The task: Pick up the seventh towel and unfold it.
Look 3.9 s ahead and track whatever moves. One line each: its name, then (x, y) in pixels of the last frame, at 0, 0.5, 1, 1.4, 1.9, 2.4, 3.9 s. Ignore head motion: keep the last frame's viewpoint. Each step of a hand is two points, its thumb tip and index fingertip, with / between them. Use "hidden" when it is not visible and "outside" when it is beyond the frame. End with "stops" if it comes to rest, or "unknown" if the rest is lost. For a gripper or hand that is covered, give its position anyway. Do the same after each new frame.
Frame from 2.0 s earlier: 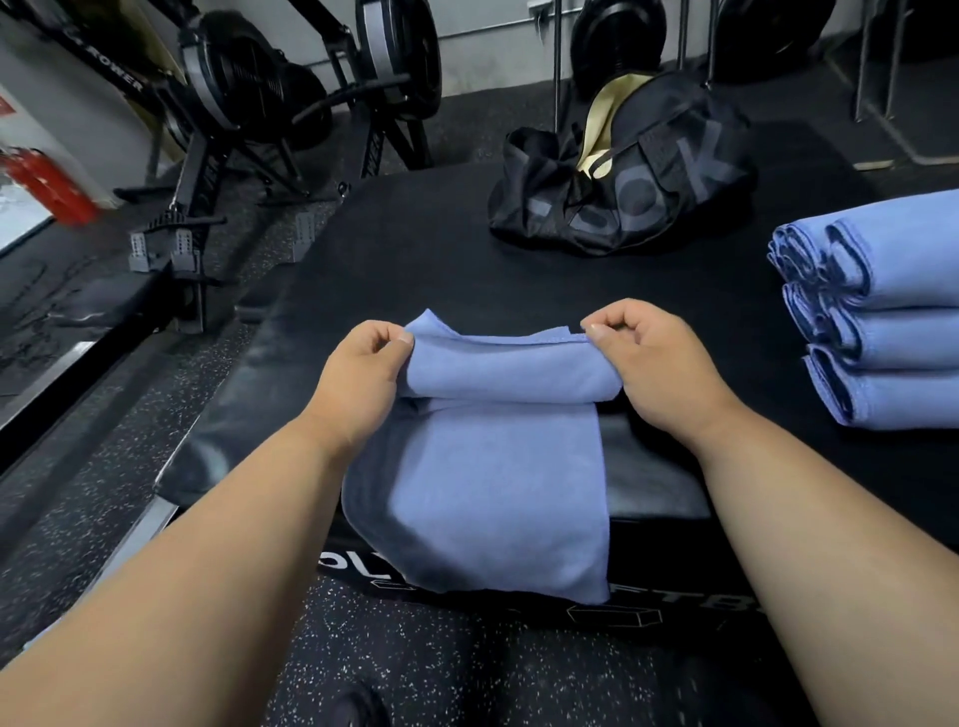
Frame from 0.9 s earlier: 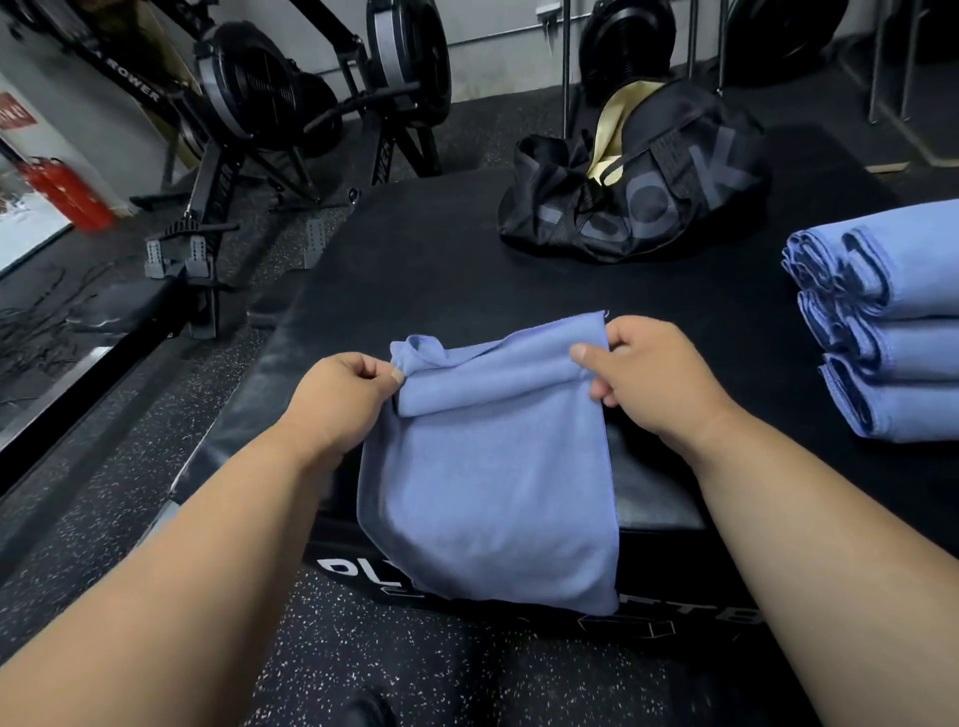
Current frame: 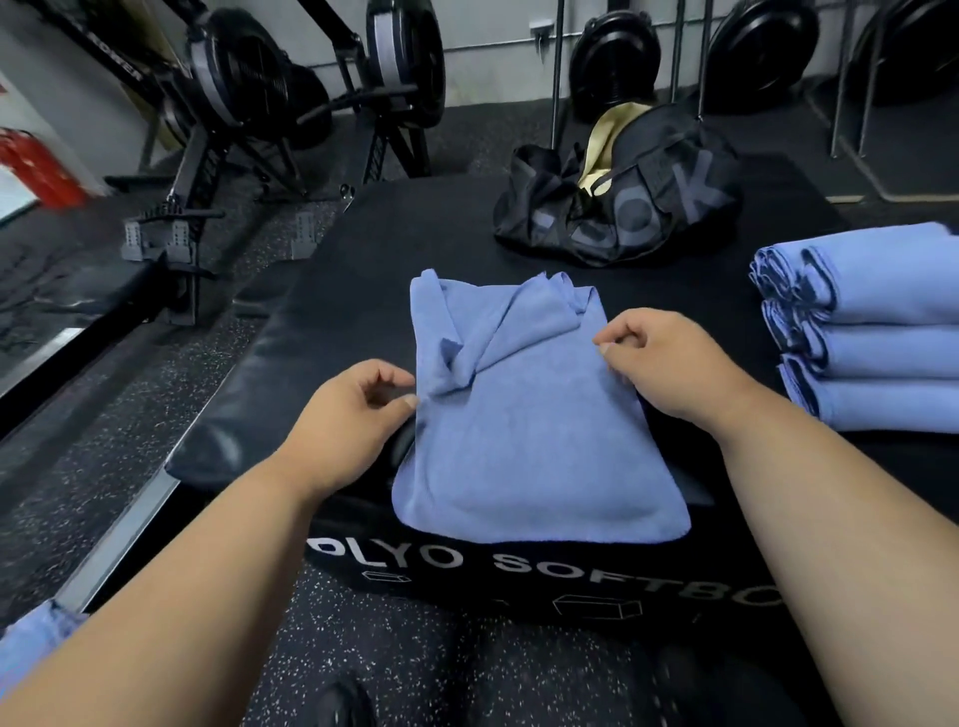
blue microfiber towel: (527, 412) (527, 412) (533, 418) (512, 419) (507, 430) (501, 431) (522, 427)
left hand: (415, 401)/(412, 394) (433, 449)/(426, 430) (448, 364)/(443, 386) (416, 402)/(425, 402) (381, 502)/(357, 456) (360, 517)/(370, 491) (415, 502)/(418, 524)
right hand: (608, 346)/(598, 347) (618, 434)/(625, 418) (585, 359)/(586, 347) (534, 348)/(533, 270) (501, 412)/(483, 387) (499, 413)/(496, 412) (643, 473)/(693, 478)

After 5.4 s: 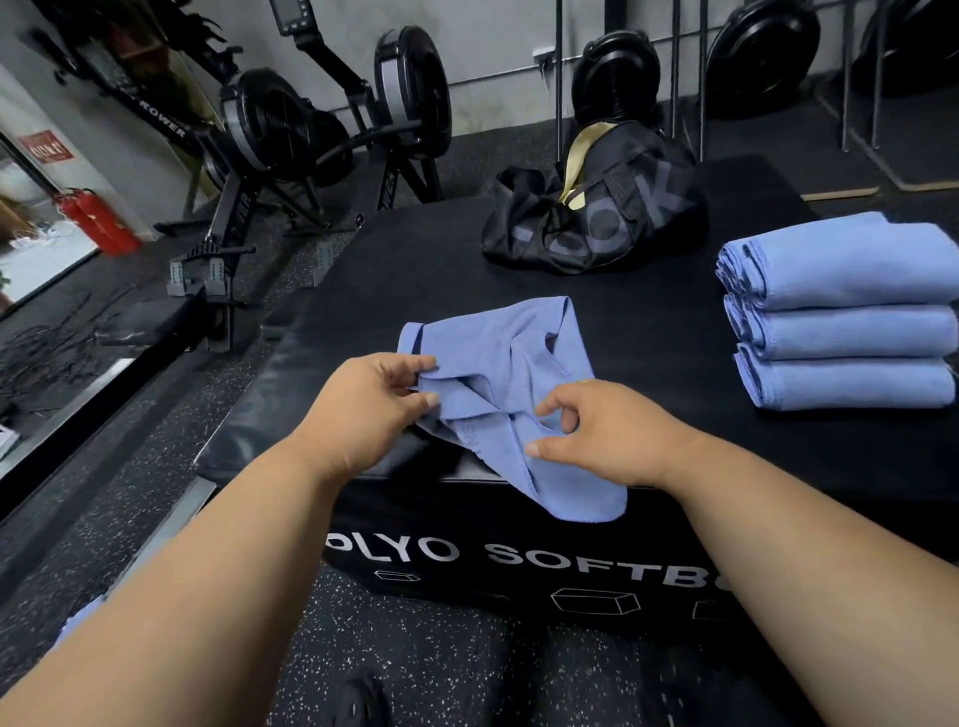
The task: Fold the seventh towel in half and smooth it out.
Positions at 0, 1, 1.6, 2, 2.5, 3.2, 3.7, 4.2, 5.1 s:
blue microfiber towel: (512, 402) (490, 403) (487, 408) (481, 414) (496, 409) (478, 405) (479, 415) (480, 395) (489, 364)
left hand: (431, 400)/(433, 363) (441, 418)/(438, 375) (420, 405)/(408, 368) (409, 405)/(397, 379) (408, 380)/(407, 372) (335, 402)/(322, 385) (326, 409)/(315, 394) (333, 398)/(321, 383) (373, 416)/(374, 412)
right hand: (527, 444)/(538, 417) (467, 383)/(463, 393) (449, 386)/(447, 394) (463, 368)/(458, 373) (443, 408)/(439, 414) (515, 451)/(509, 430) (563, 456)/(556, 451) (575, 415)/(577, 417) (590, 404)/(597, 389)

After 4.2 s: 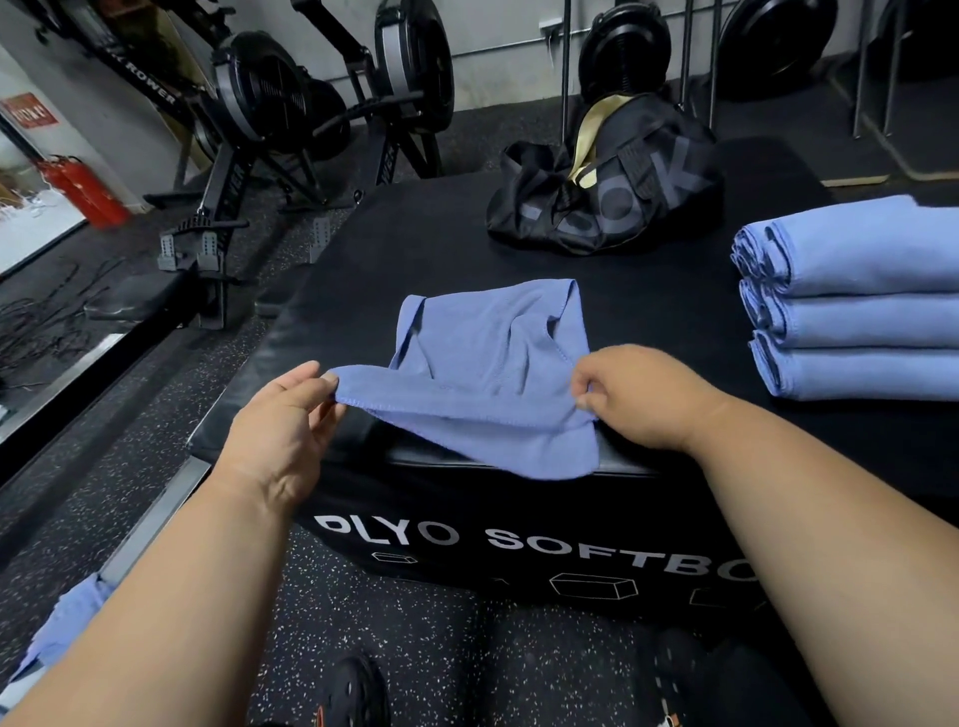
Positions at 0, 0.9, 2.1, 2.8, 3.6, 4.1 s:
blue microfiber towel: (487, 378) (496, 346) (491, 349) (490, 352) (475, 347) (349, 432)
left hand: (333, 378)/(321, 363) (375, 398)/(376, 393) (374, 395)/(370, 390) (371, 406)/(380, 394) (318, 385)/(328, 379) (54, 384)/(98, 364)
right hand: (584, 401)/(587, 403) (600, 389)/(608, 374) (581, 437)/(583, 433) (577, 433)/(583, 437) (607, 320)/(601, 309) (622, 291)/(592, 277)

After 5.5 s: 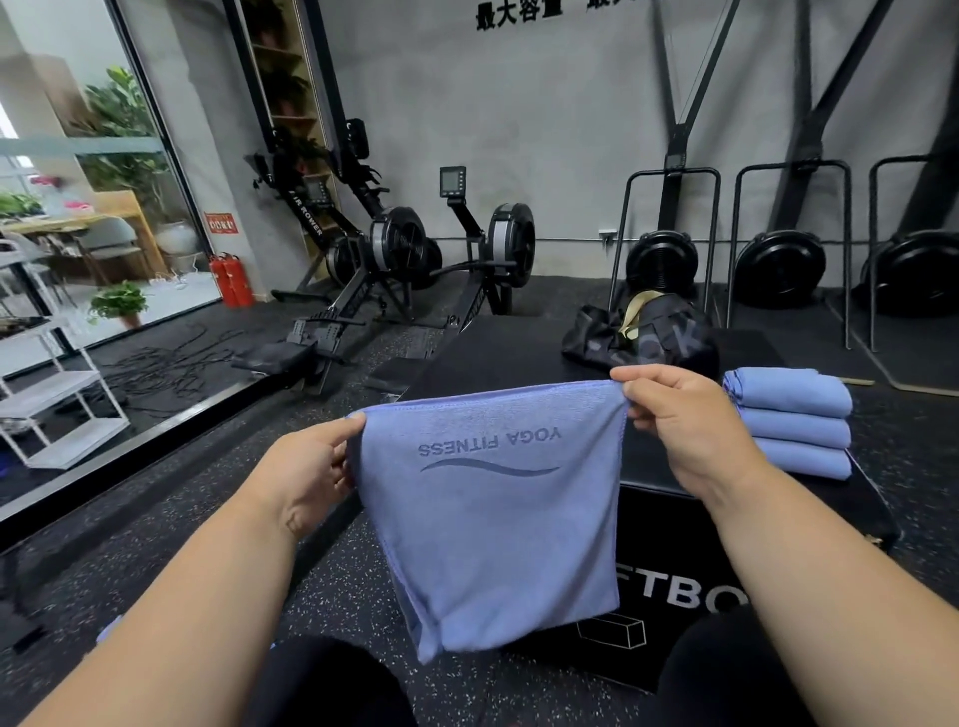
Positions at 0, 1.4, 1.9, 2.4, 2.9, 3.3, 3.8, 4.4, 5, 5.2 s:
blue microfiber towel: (494, 510) (487, 554) (482, 550) (465, 563) (521, 487) (508, 504) (480, 500) (465, 463) (465, 460) (469, 448)
left hand: (369, 417)/(382, 423) (494, 470)/(499, 448) (453, 455)/(472, 447) (431, 458)/(443, 456) (446, 440)/(459, 438) (460, 440)/(458, 421) (457, 437)/(460, 386) (452, 400)/(447, 336) (389, 392)/(395, 326) (367, 393)/(377, 327)
right hand: (624, 387)/(610, 376) (543, 445)/(501, 424) (539, 480)/(517, 461) (537, 481)/(553, 486) (556, 414)/(538, 380) (553, 400)/(544, 371) (517, 498)/(516, 474) (509, 518)/(497, 506) (509, 527)/(525, 535) (538, 492)/(556, 506)

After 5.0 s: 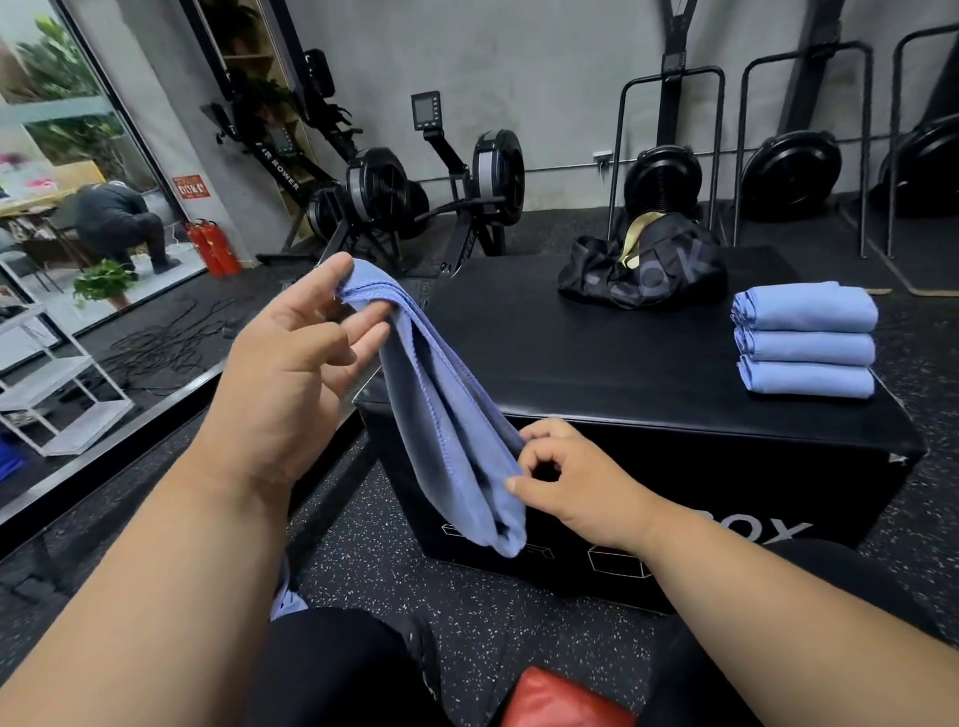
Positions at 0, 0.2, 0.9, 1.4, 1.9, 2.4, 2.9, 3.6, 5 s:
blue microfiber towel: (450, 420) (453, 406) (435, 421) (426, 414) (417, 405) (429, 408) (433, 413) stops
left hand: (351, 353)/(350, 275) (327, 356)/(330, 278) (284, 372)/(290, 299) (271, 374)/(281, 308) (265, 366)/(273, 304) (266, 356)/(277, 317) (279, 363)/(288, 318) (290, 354)/(298, 316) (309, 350)/(308, 311)
right hand: (506, 484)/(524, 492) (535, 445)/(554, 459) (545, 473)/(555, 473) (564, 449)/(561, 442) (563, 463)/(535, 434) (561, 458)/(549, 456) (564, 465)/(589, 480) (565, 456)/(566, 473) (561, 467)/(565, 456)

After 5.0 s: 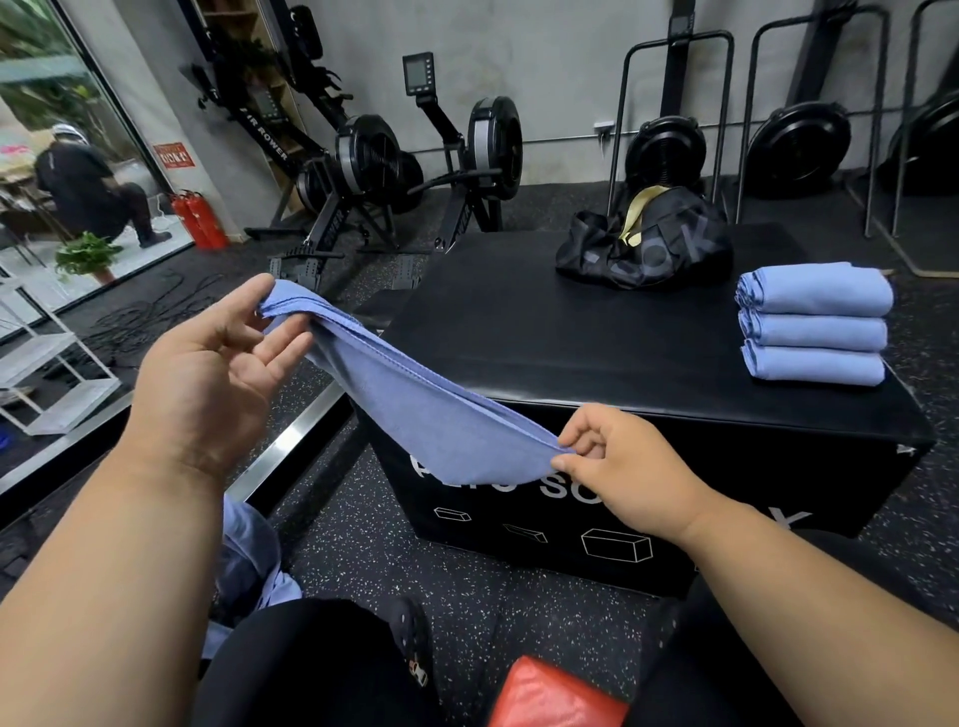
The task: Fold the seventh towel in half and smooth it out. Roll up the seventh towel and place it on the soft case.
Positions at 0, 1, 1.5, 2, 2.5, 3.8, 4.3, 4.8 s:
blue microfiber towel: (424, 402) (407, 428) (438, 395) (436, 384) (492, 423) (541, 377) stops
left hand: (277, 335)/(280, 290) (354, 317)/(358, 301) (347, 279)/(359, 213) (333, 269)/(326, 203) (347, 406)/(359, 386) (453, 351)/(439, 347) (454, 353)/(451, 348) (448, 352)/(443, 360)
right hand: (557, 460)/(560, 449) (465, 541)/(462, 497) (466, 524)/(478, 479) (490, 494)/(479, 459) (618, 414)/(611, 409) (615, 336)/(627, 328) (616, 335)/(614, 326) (610, 332)/(609, 318)

